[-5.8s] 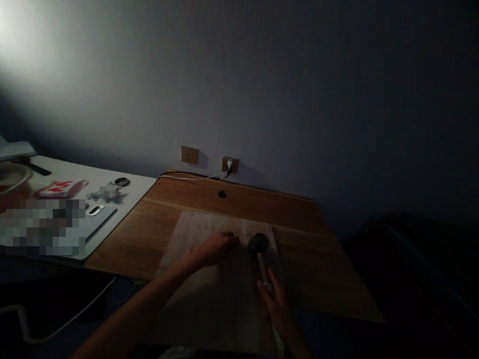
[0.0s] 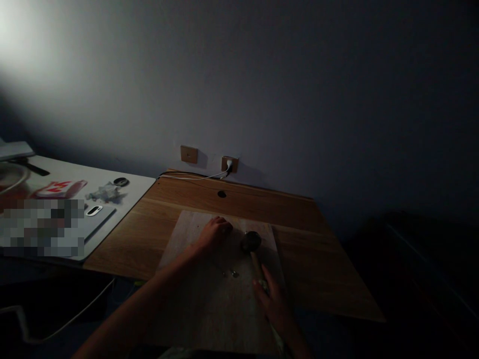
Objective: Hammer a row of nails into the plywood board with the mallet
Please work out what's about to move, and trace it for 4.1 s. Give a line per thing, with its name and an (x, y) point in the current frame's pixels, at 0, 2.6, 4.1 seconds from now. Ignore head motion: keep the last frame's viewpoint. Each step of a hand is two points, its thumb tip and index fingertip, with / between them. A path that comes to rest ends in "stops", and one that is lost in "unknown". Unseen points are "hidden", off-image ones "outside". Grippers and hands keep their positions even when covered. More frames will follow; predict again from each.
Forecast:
left hand: (227, 230)/(231, 232) (217, 259)/(226, 253) (216, 230)/(223, 229)

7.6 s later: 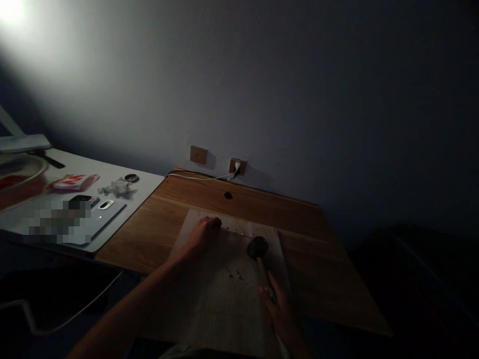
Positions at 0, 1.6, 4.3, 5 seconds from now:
mallet with black head: (264, 277) (237, 252) (233, 251) (227, 250)
left hand: (215, 230)/(220, 229) (215, 230)/(221, 222) (207, 229)/(215, 220) (207, 229)/(213, 218)
right hand: (261, 285)/(264, 270) (228, 251)/(231, 238) (225, 252)/(227, 239) (219, 250)/(223, 237)

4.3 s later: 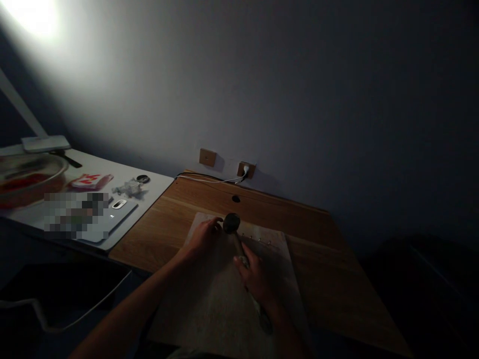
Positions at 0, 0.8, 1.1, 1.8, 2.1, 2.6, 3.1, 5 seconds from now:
mallet with black head: (242, 254) (232, 252) (243, 260) (270, 283) (269, 284) (264, 281) (229, 256) (274, 305)
left hand: (216, 231)/(223, 222) (215, 231)/(222, 220) (217, 232)/(221, 222) (245, 279)/(248, 279) (211, 228)/(216, 227) (209, 230)/(215, 228) (209, 231)/(215, 219) (206, 237)/(208, 227)
right hand: (234, 255)/(236, 242) (228, 253)/(232, 240) (239, 259)/(242, 247) (266, 289)/(265, 273) (265, 289)/(266, 273) (261, 287)/(262, 271) (224, 254)/(224, 240) (254, 297)/(269, 270)

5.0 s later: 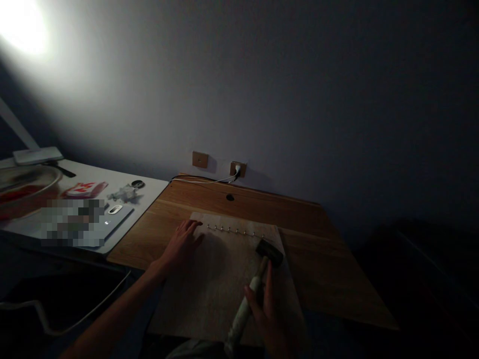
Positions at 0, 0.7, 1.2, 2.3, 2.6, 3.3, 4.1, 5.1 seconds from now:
mallet with black head: (257, 281) (243, 282) stops
plywood board: (230, 274) (230, 274) (258, 273) (314, 279) (294, 276) (224, 276) stops
left hand: (201, 235)/(202, 226) (184, 267)/(191, 256) (220, 276)/(226, 265) (282, 292)/(283, 280) (258, 277)/(261, 271) (180, 264)/(189, 258) (201, 229)/(206, 226) (203, 212)/(205, 213)
right hand: (248, 286)/(262, 261) (263, 284)/(262, 276) (313, 291)/(310, 284) (381, 307)/(384, 305) (366, 309)/(366, 304) (292, 291)/(291, 286) (289, 289)/(286, 279) (258, 236)/(262, 242)

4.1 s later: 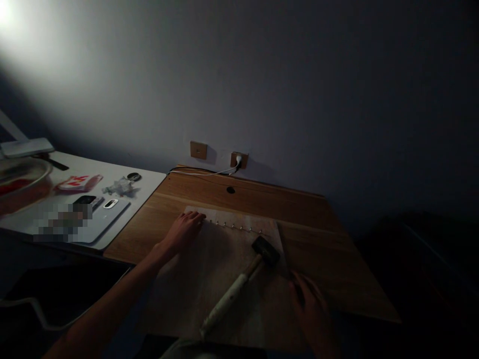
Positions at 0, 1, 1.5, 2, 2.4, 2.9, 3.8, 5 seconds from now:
left hand: (201, 223)/(206, 220) (202, 206)/(205, 207) (204, 212)/(201, 217) (210, 223)/(212, 219) (208, 223)/(212, 225) (215, 207)/(209, 214) (212, 226)/(220, 224) (214, 207)/(214, 215)
right hand: (292, 283)/(289, 273) (260, 230)/(264, 236) (261, 222)/(264, 224) (260, 216)/(260, 220) (252, 230)/(252, 232) (266, 206)/(264, 214) (243, 228)/(243, 230) (234, 225)/(235, 227)

